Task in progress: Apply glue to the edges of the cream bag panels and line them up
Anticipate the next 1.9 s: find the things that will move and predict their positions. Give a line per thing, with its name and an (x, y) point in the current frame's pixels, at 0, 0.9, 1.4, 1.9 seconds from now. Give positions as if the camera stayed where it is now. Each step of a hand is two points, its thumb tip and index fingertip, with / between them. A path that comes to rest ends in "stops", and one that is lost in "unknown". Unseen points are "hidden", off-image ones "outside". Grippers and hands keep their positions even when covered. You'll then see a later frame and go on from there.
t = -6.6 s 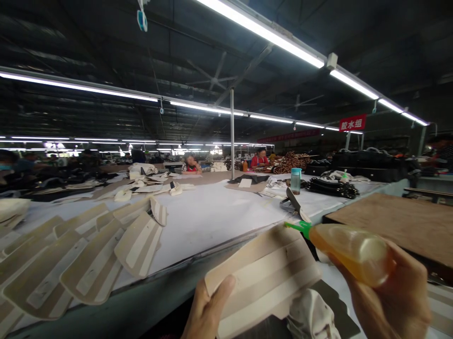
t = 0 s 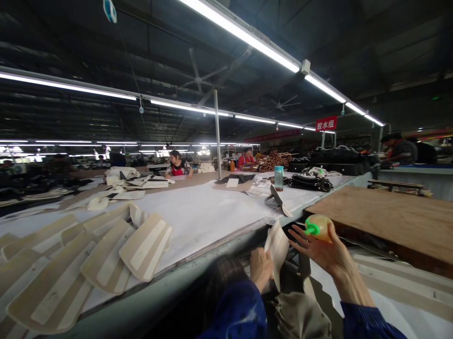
yellow glue bottle with green nozzle: (319, 228) (282, 233) (282, 237) (284, 234)
cream bag panel: (277, 249) (242, 230) (247, 256) (238, 268)
left hand: (270, 245)/(270, 244) (252, 258)/(254, 255) (210, 259)/(225, 254) (232, 268)/(233, 271)
right hand: (327, 220)/(304, 223) (289, 226)/(273, 226) (286, 228)/(274, 233) (292, 226)/(277, 229)

